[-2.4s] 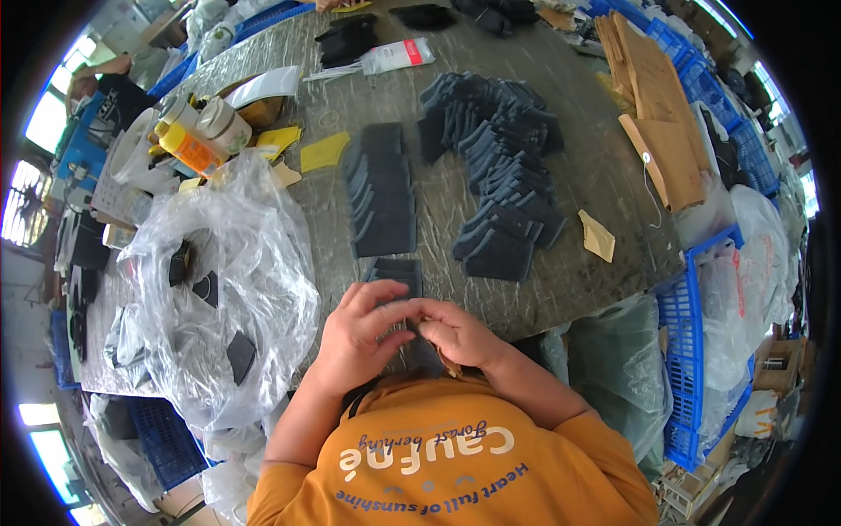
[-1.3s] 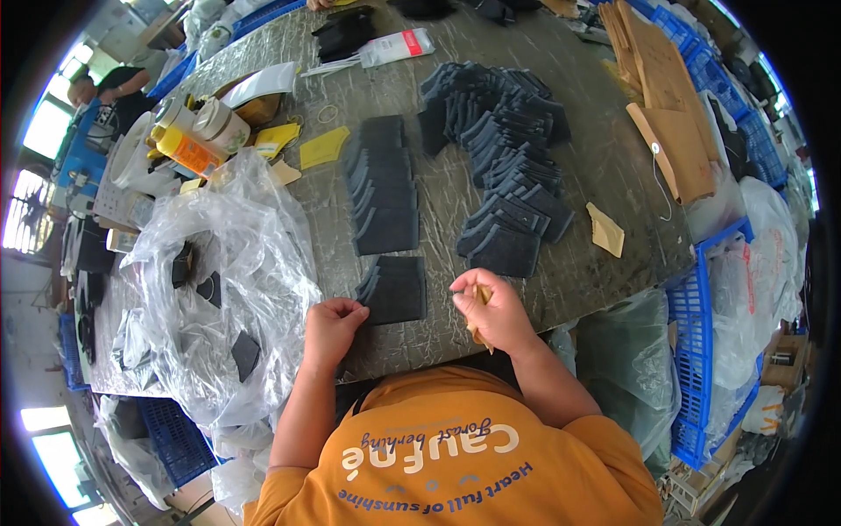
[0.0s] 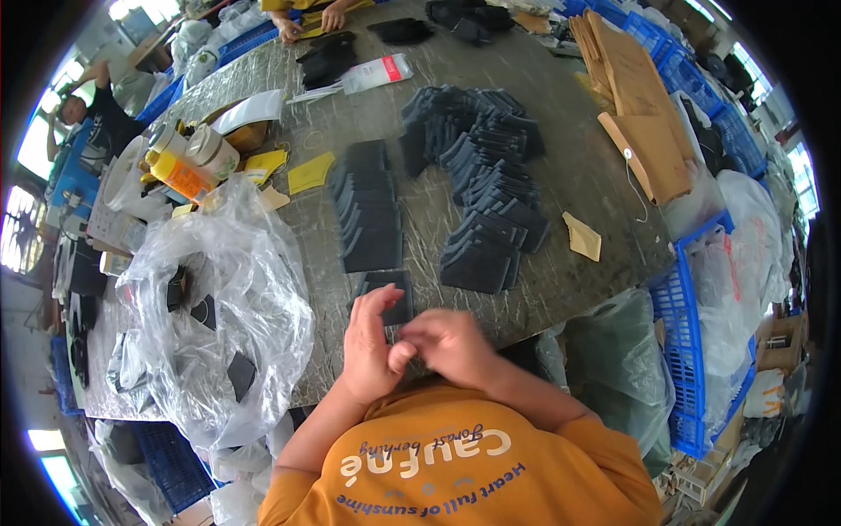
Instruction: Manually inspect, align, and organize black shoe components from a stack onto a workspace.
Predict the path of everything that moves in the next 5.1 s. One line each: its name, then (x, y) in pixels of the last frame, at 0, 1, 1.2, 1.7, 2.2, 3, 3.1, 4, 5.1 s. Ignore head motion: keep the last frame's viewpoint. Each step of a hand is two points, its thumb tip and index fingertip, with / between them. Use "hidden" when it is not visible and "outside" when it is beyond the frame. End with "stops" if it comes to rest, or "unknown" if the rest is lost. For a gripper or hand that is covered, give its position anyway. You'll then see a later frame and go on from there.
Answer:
black adhesive patch: hidden (394, 357) (423, 365) (372, 301) (380, 306) (375, 305) (380, 301) hidden hidden
black adhesive patch: hidden hidden hidden hidden hidden hidden hidden (387, 389) (389, 360)
tan backing paper scraps: hidden (434, 375) (442, 356) (632, 325) hidden hidden hidden hidden hidden
left hand: (421, 355)/(387, 287) (403, 332)/(400, 315) (399, 354)/(400, 346) (338, 316)/(337, 317) (350, 322)/(350, 323) (350, 321)/(346, 321) (351, 318)/(350, 316) (395, 380)/(430, 368) (415, 384)/(389, 318)
right hand: (407, 346)/(408, 335) (407, 340)/(401, 345) (422, 333)/(408, 334) (651, 310)/(660, 310) (625, 288)/(636, 278) (396, 360)/(383, 321) (394, 335)/(393, 302) (358, 260)/(353, 216) (394, 361)/(395, 360)

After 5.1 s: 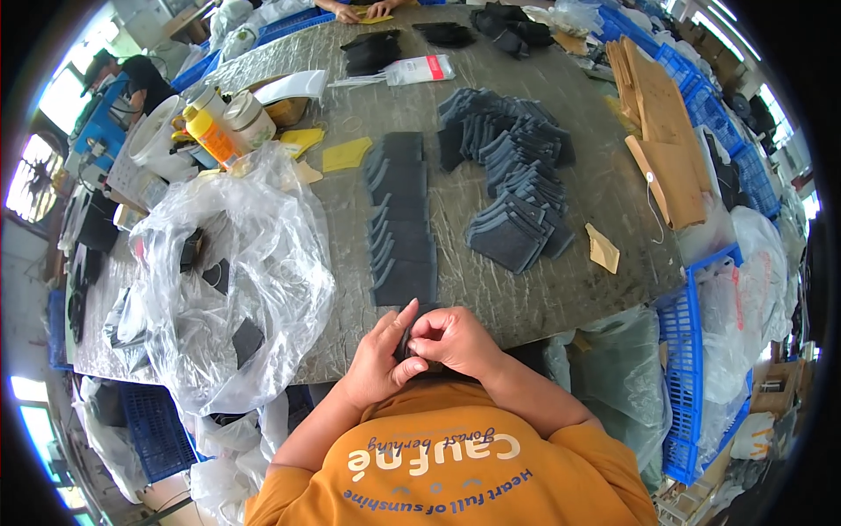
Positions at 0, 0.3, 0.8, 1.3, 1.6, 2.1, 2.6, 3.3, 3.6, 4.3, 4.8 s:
black adhesive patch: (405, 345) (407, 351) (432, 355) (400, 326) (409, 333) (409, 334) (408, 333) (405, 332) (417, 331) (403, 270) hidden
dark grey shoe panel: hidden hidden hidden (421, 328) (421, 328) (421, 328) (421, 328) (421, 328) (423, 328) (405, 268) hidden
left hand: (429, 371)/(410, 302) (399, 336)/(411, 310) (408, 359)/(418, 348) (368, 341)/(366, 346) (381, 343)/(379, 348) (382, 342)/(379, 346) (382, 345)/(381, 348) (384, 345)/(377, 346) (388, 343)/(383, 343) (418, 377)/(440, 376) (420, 357)/(409, 313)
right hand: (410, 346)/(410, 346) (412, 342)/(410, 341) (435, 331)/(419, 329) (510, 290)/(515, 285) (448, 350)/(451, 350) (447, 352)/(453, 350) (449, 349)/(455, 352) (449, 351)/(431, 341) (451, 333)/(444, 321) (413, 320)/(401, 288) (412, 351)/(406, 348)

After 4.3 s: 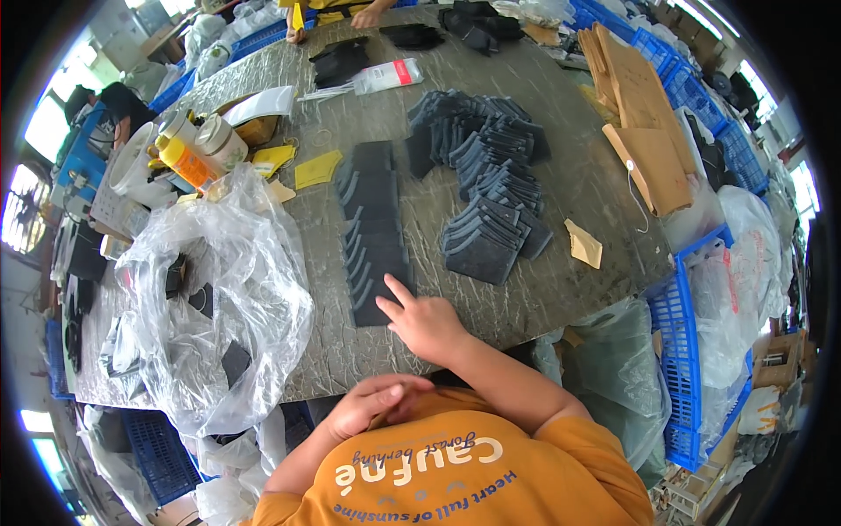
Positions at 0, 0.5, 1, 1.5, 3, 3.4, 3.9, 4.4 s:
black adhesive patch: hidden (392, 352) (407, 364) (384, 317) (384, 315) (384, 295) hidden hidden
black adhesive patch: hidden hidden hidden hidden hidden (320, 354) (373, 357) (401, 380)
dark grey shoe panel: hidden hidden (479, 256) (479, 256) (479, 256) (442, 272) (381, 290) (381, 290)
tan backing paper scraps: hidden hidden (436, 377) (469, 323) (424, 310) (497, 263) (410, 336) (412, 341)
left hand: (400, 389)/(424, 386) (401, 369)/(387, 325) (363, 347)/(369, 331) (350, 336)/(348, 336) (351, 319)/(344, 320) (307, 317)/(323, 304) (373, 329)/(374, 314) (382, 353)/(394, 345)
right hand: (395, 330)/(380, 299) (393, 363)/(387, 360) (406, 344)/(401, 342) (488, 289)/(488, 288) (409, 320)/(415, 298) (473, 267)/(483, 255) (389, 346)/(390, 344) (409, 333)/(393, 330)

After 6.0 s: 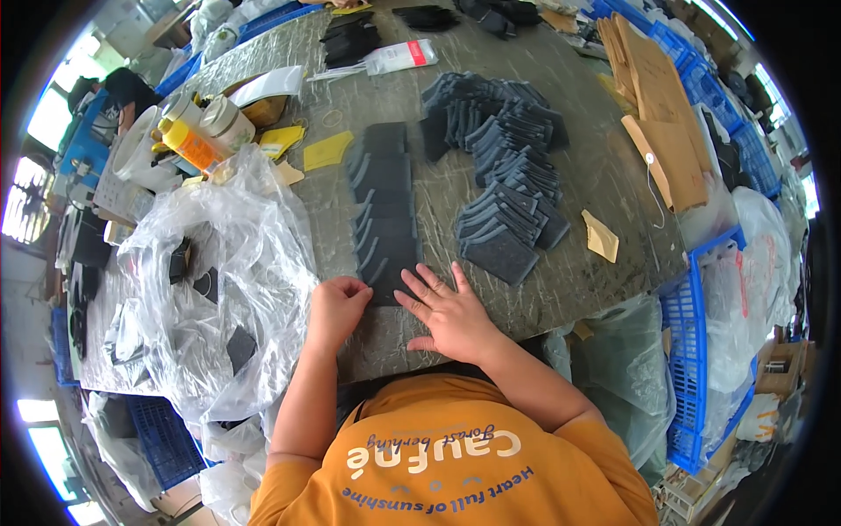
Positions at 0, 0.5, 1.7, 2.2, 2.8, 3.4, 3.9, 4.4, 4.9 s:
black adhesive patch: (240, 350) (240, 350) (240, 350) (243, 346) (401, 334) (404, 315) (409, 322) (359, 287) (401, 271)
black adhesive patch: (206, 285) (206, 285) (206, 285) (206, 285) (206, 285) (204, 266) (286, 292) (273, 290) (361, 284)
left hand: (364, 292)/(361, 294) (366, 292)/(362, 293) (306, 356)/(308, 350) (239, 348)/(231, 338) (340, 332)/(350, 307) (201, 269)/(194, 268) (277, 284)/(275, 276) (253, 288)/(251, 274) (293, 204)/(294, 198)
right hand: (412, 344)/(400, 294) (435, 306)/(439, 275) (515, 265)/(515, 211) (501, 246)/(507, 217) (386, 287)/(364, 283) (412, 305)/(381, 279) (417, 314)/(384, 297) (342, 305)/(331, 294) (377, 286)/(374, 276)

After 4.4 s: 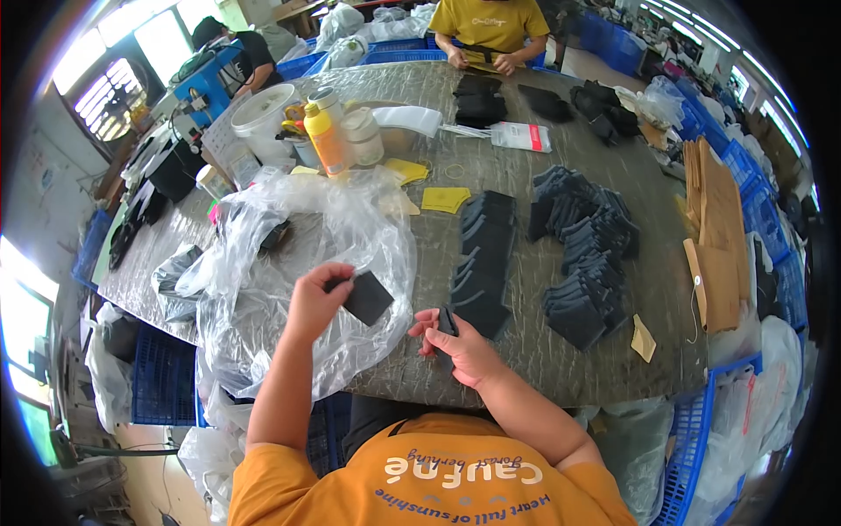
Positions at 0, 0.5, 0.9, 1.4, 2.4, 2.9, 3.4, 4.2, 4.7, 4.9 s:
black adhesive patch: (447, 323) (479, 324) (500, 322) (512, 328) (432, 352) (450, 365) (454, 358) (460, 349) (460, 356) (460, 357)
black adhesive patch: (367, 299) (444, 322) (477, 316) (483, 322) hidden hidden hidden hidden hidden hidden
left hand: (346, 290)/(350, 277) (407, 234)/(408, 228) (458, 319)/(472, 311) (427, 222)/(422, 212) (417, 303)/(432, 302) (459, 390)/(465, 320) (470, 404)/(481, 336) (426, 349)/(422, 348) (430, 356)/(427, 360) (431, 355)/(427, 360)
right hand: (428, 333)/(418, 322) (455, 329)/(454, 320) (477, 324)/(473, 310) (488, 324)/(489, 315) (471, 308)/(462, 297) (458, 369)/(454, 362) (464, 375)/(459, 373) (559, 345)/(558, 347) (486, 392)/(489, 394) (486, 393)/(490, 395)

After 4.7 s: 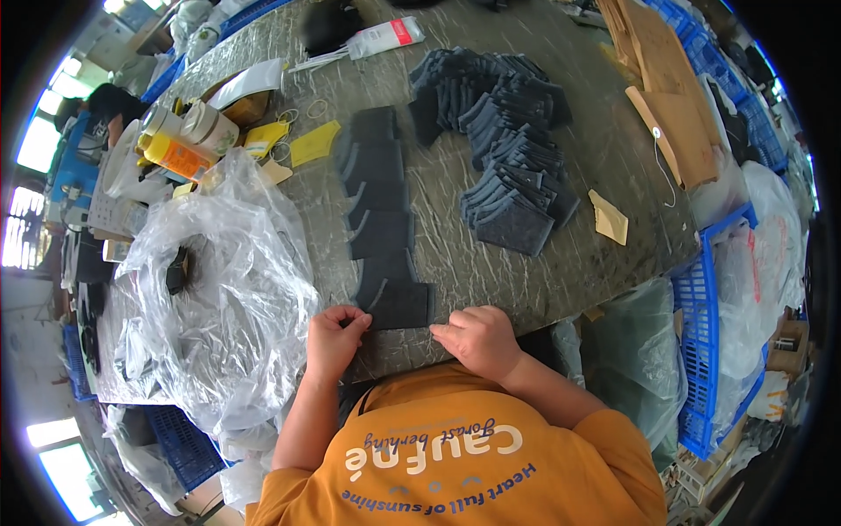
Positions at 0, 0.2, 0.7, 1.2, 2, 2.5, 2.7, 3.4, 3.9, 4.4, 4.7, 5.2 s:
black adhesive patch: (398, 305) (398, 306) (398, 306) (419, 309) hidden hidden hidden hidden hidden hidden hidden hidden
black adhesive patch: hidden hidden hidden hidden hidden (390, 345) (403, 338) (380, 278) (386, 279) (386, 280) (383, 282) (396, 284)
dark grey shoe panel: (403, 305) (403, 305) (403, 305) (422, 313) hidden hidden hidden hidden hidden hidden hidden hidden
tan backing paper scraps: hidden hidden hidden hidden hidden (438, 351) (432, 351) (487, 284) (468, 304) (459, 291) (454, 283) (445, 270)
left hand: (365, 319)/(364, 324) (367, 318)/(365, 324) (367, 319)/(364, 322) (387, 324)/(382, 325) (380, 299)/(381, 274) (390, 307)/(393, 287) (383, 300)/(393, 293) (350, 298)/(350, 301) (357, 295)/(356, 300) (355, 295)/(354, 299) (357, 296)/(354, 302) (360, 298)/(357, 294)
right hand: (439, 337)/(444, 337) (440, 338)/(445, 338) (438, 338)/(434, 332) (438, 290)/(441, 274) (398, 330)/(398, 326) (399, 330)/(395, 329) (417, 312)/(406, 313) (505, 243)/(507, 244) (456, 268)/(457, 266) (423, 293)/(417, 281) (426, 305)/(410, 288) (425, 278)/(424, 258)

